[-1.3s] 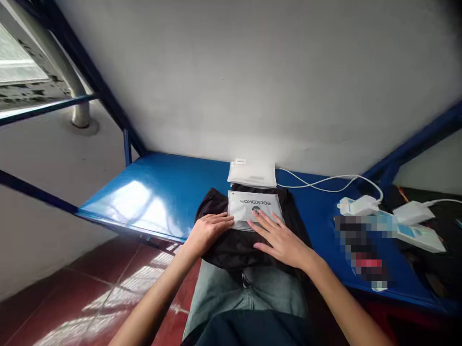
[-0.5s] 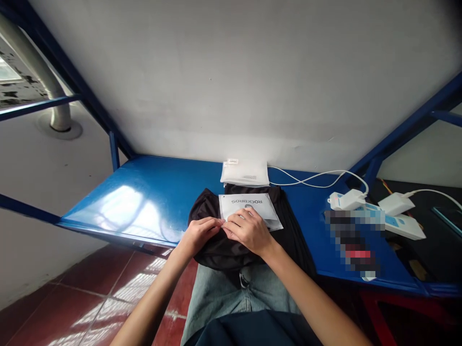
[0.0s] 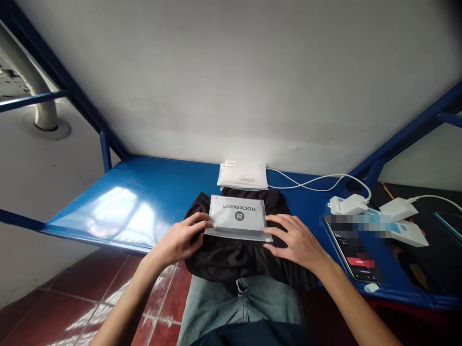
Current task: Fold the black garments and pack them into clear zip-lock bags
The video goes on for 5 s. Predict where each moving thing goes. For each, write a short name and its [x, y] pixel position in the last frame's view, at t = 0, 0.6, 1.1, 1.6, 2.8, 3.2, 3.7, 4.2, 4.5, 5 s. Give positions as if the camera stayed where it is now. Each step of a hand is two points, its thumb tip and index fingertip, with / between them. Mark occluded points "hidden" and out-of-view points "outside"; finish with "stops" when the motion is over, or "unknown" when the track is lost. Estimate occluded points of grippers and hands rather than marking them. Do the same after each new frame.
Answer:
ROCKBROS zip-lock bag with black garment: [238, 217] [238, 221] [213, 197] [184, 175] [189, 175] stops
black garment: [242, 256] [242, 256] [242, 256] [242, 256] [251, 228] [249, 229] [250, 245] [247, 247] [246, 244] [252, 244]
left hand: [205, 233]/[215, 227] [219, 210]/[216, 204] [189, 197]/[181, 188] [185, 186]/[182, 174] [230, 192]/[226, 189] [222, 198]/[228, 195] [230, 270]/[244, 240] [197, 259]/[213, 242] [195, 254]/[202, 250] [217, 242]/[213, 241]
right hand: [268, 237]/[264, 229] [252, 218]/[252, 200] [231, 188]/[234, 174] [187, 182]/[187, 172] [279, 194]/[278, 191] [285, 204]/[281, 203] [281, 279]/[267, 247] [298, 290]/[279, 261] [299, 259]/[287, 258] [289, 255]/[286, 244]

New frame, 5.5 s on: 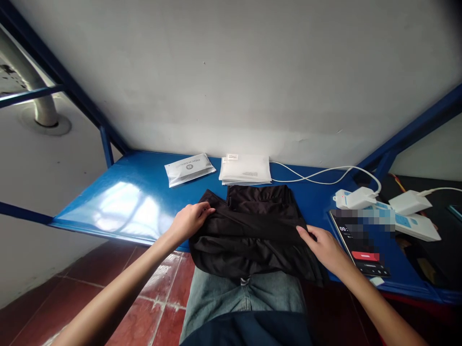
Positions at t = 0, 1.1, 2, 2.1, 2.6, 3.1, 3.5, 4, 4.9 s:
black garment: [253, 226] [238, 235] [242, 229] [235, 228] [239, 227] [281, 227] [272, 212] [275, 214] [265, 206]
clear zip-lock bag with label: [245, 168] [245, 168] [245, 168] [245, 168] [245, 168] [245, 168] [245, 168] [245, 168] [221, 201]
left hand: [213, 210]/[209, 217] [177, 222]/[183, 221] [236, 226]/[241, 209] [228, 217]/[231, 199] [216, 211]/[217, 199] [285, 233]/[287, 217] [242, 225]/[243, 209] [233, 191]/[235, 191] [226, 220]/[231, 219]
right hand: [295, 228]/[306, 244] [187, 233]/[184, 205] [246, 231]/[236, 215] [238, 225]/[232, 205] [223, 219]/[221, 198] [294, 229]/[290, 214] [292, 219]/[270, 194] [282, 220]/[273, 214] [257, 210]/[252, 194]

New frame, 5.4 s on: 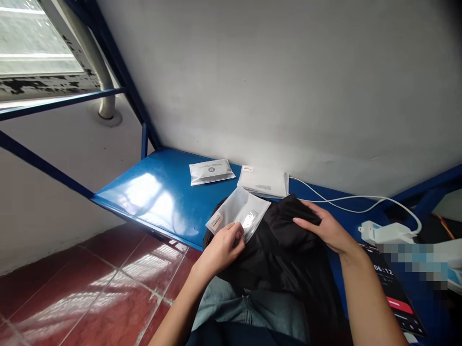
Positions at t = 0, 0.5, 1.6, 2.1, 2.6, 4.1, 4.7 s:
black garment: [292, 217] [262, 237] [267, 222] [259, 223] [252, 219] [230, 214] [226, 208]
clear zip-lock bag with label: [239, 213] [234, 210] [233, 211] [232, 208] [230, 209] [228, 215] [225, 209]
left hand: [243, 238]/[242, 241] [236, 228]/[236, 235] [239, 241]/[240, 242] [235, 237]/[234, 237] [235, 241]/[237, 242] [233, 243]/[231, 251] [220, 240]/[221, 245]
right hand: [293, 219]/[290, 201] [263, 236]/[252, 226] [257, 220]/[252, 208] [254, 231]/[249, 219] [246, 232]/[241, 216] [224, 226]/[214, 213] [226, 223]/[213, 211]

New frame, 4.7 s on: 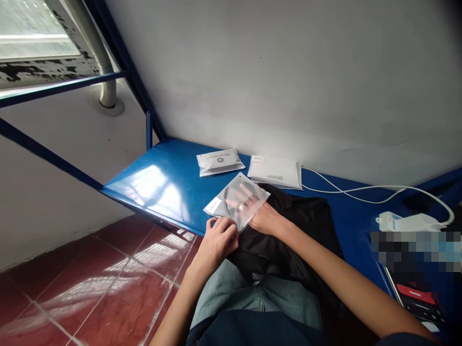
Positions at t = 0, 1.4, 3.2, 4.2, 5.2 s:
clear zip-lock bag with label: [238, 201] [245, 207] [238, 163] [216, 157] [216, 157]
black garment: hidden [276, 237] [276, 237] [276, 237] [283, 228]
left hand: [233, 232]/[235, 236] [209, 218]/[212, 219] [213, 158]/[228, 146] [266, 224]/[271, 201] [265, 187]/[267, 185]
right hand: [239, 215]/[226, 203] [284, 203]/[279, 200] [254, 170]/[232, 158] [280, 224]/[282, 199] [328, 206]/[317, 200]

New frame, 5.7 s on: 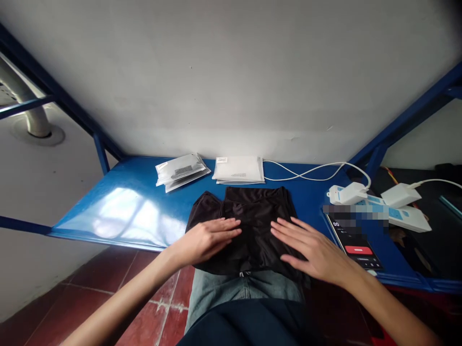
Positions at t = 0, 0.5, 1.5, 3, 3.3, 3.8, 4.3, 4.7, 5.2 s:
black garment: [253, 240] [249, 247] [244, 233] [219, 236] [221, 242] [190, 236] [237, 238] [226, 237] [288, 220]
left hand: [228, 240]/[244, 230] [222, 263]/[237, 243] unknown
right hand: [284, 256]/[270, 231] [289, 270]/[272, 253] [302, 243]/[292, 236] [246, 215]/[244, 201] [178, 229]/[187, 212] [208, 217]/[204, 203] [253, 227]/[243, 217] [214, 216]/[222, 199] [283, 214]/[278, 199]

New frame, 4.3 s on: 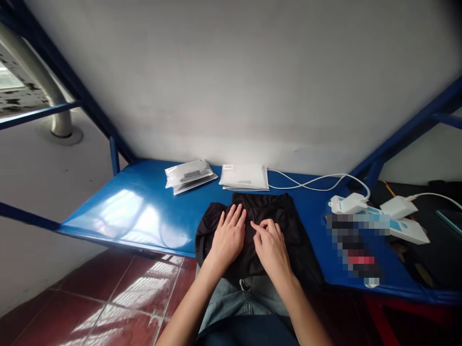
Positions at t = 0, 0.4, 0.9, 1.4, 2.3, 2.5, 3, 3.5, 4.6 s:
black garment: [249, 235] [241, 234] [306, 218] [311, 219] [264, 217] [277, 212] [276, 217] [276, 217] [282, 221]
clear zip-lock bag with label: [244, 176] [244, 176] [244, 176] [244, 176] [244, 176] [244, 176] [245, 176] [237, 197] [236, 213]
left hand: [243, 225]/[249, 210] [200, 222]/[203, 205] [273, 222]/[278, 209] [244, 217]/[245, 209] [238, 224]/[240, 210] [236, 193]/[237, 194] [238, 184]/[240, 180] [237, 217]/[246, 206] [231, 235]/[234, 232]
right hand: [259, 231]/[250, 221] [222, 218]/[230, 202] [289, 218]/[284, 204] [293, 218]/[288, 200] [264, 223]/[262, 205] [279, 220]/[272, 199] [248, 184]/[246, 175] [269, 208]/[251, 201] [290, 232]/[284, 219]

